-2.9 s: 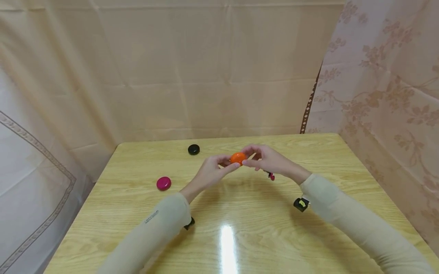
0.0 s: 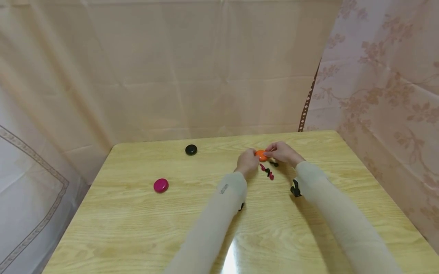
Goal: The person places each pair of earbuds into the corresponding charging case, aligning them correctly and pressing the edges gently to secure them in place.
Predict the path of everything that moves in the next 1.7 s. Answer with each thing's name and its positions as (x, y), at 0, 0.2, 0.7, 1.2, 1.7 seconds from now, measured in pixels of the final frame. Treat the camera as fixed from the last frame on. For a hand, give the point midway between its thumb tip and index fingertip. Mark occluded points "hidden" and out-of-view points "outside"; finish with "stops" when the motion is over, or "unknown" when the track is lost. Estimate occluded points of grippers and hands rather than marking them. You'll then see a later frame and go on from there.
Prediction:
left hand: (258, 156) (258, 156) (258, 155) (258, 155) (226, 142)
right hand: (265, 153) (265, 154) (267, 154) (267, 150) (250, 139)

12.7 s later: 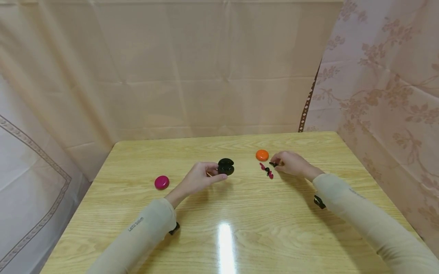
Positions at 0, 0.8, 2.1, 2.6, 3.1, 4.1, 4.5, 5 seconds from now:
black earbud: (274, 164) (273, 163) (257, 162) (249, 164) (244, 164) hidden hidden hidden
right hand: (273, 166) (274, 164) (257, 163) (249, 165) (245, 166) (237, 168) stops

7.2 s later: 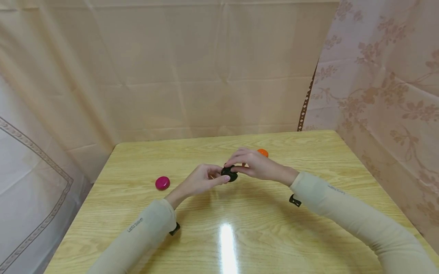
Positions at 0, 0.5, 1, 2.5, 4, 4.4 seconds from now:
right hand: (230, 170) (229, 170) (228, 170) (264, 168) (267, 170) (267, 172)

